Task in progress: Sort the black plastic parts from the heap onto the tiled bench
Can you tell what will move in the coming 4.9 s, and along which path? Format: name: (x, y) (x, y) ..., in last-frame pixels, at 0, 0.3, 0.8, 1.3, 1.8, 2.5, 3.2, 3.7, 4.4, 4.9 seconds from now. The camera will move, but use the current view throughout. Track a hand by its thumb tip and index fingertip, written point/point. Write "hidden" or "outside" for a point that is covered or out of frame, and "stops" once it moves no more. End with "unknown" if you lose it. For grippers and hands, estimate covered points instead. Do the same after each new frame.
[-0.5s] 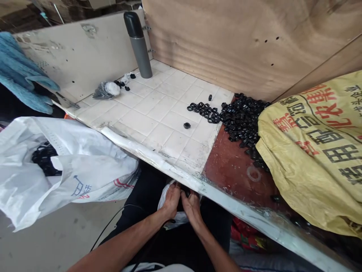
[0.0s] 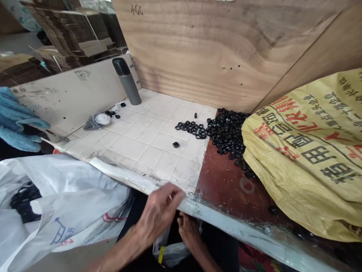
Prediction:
black plastic part: (176, 144) (177, 143) (136, 161) stops
cluster of black plastic rings: (192, 129) (192, 129) (192, 129) (199, 130) (208, 139) hidden hidden hidden hidden hidden
left hand: (182, 193)/(182, 199) (178, 147)/(179, 144) (179, 133)/(174, 127) (204, 118)/(202, 113) (216, 137)/(214, 135) (203, 158)/(203, 149) (200, 173)/(199, 166) (201, 170)/(202, 163) (204, 172)/(205, 163) (201, 170)/(203, 162)
right hand: (179, 218)/(176, 218) (174, 244)/(168, 242) (238, 175)/(250, 168) (240, 171)/(249, 168) (241, 172)/(248, 164) (239, 175)/(238, 164) (211, 169)/(209, 165) (207, 167)/(202, 163) (208, 170)/(205, 164) (206, 170)/(206, 178)

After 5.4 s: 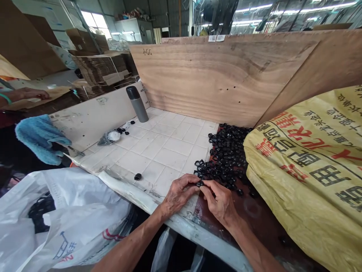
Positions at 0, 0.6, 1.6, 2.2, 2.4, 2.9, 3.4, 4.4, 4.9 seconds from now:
black plastic part: (200, 184) (199, 185) (194, 195) (153, 180) stops
left hand: (198, 188)/(200, 181) (199, 189)/(201, 181) (194, 199)/(200, 194) (206, 191)/(207, 188) (203, 190)/(204, 187) (207, 189)/(208, 188) (203, 188)/(205, 183) (203, 187)/(207, 177) (206, 189)/(206, 180)
right hand: (204, 187)/(201, 187) (205, 186)/(202, 189) (209, 183)/(209, 190) (221, 196)/(218, 191) (235, 194)/(238, 191) (228, 186)/(231, 180) (224, 188)/(230, 187) (211, 186)/(209, 179) (212, 186)/(213, 188)

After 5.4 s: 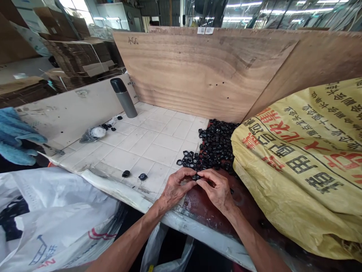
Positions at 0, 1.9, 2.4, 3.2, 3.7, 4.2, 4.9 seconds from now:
black plastic part: (196, 178) hidden hidden (159, 180) (155, 181) stops

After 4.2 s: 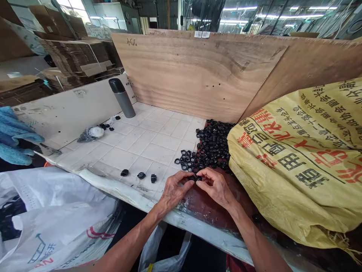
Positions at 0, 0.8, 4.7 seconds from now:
right hand: (200, 181)/(197, 178) (196, 181)/(195, 175) (196, 183)/(191, 174)

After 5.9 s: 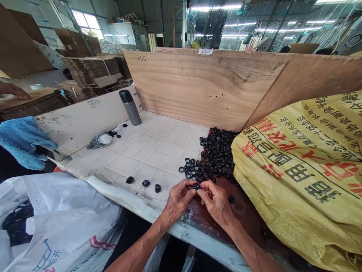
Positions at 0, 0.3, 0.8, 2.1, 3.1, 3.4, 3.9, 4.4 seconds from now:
black plastic part: (196, 187) (196, 188) hidden (165, 186) stops
left hand: (196, 190)/(197, 184) (197, 192)/(199, 187) (183, 188)/(186, 184) (197, 187)/(196, 181) (201, 189)/(200, 181) (202, 190)/(201, 183) (203, 189)/(201, 182) (201, 187)/(200, 180)
right hand: (200, 189)/(199, 190) (198, 192)/(198, 191) (215, 184)/(213, 179) (202, 185)/(200, 181) (203, 185)/(203, 183) (202, 185)/(203, 185) (202, 185)/(207, 197) (203, 186)/(201, 181)

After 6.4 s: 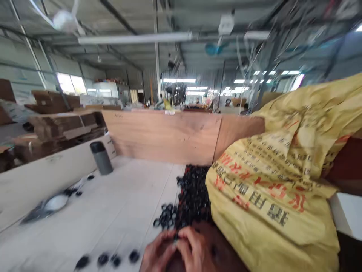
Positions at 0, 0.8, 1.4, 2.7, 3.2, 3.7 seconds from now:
black plastic part: (176, 238) (119, 268) stops
right hand: (182, 238)/(179, 242) (191, 234)/(188, 231) (185, 236)/(180, 230) (180, 239)/(178, 237) (180, 239)/(179, 237) (180, 240)/(185, 253)

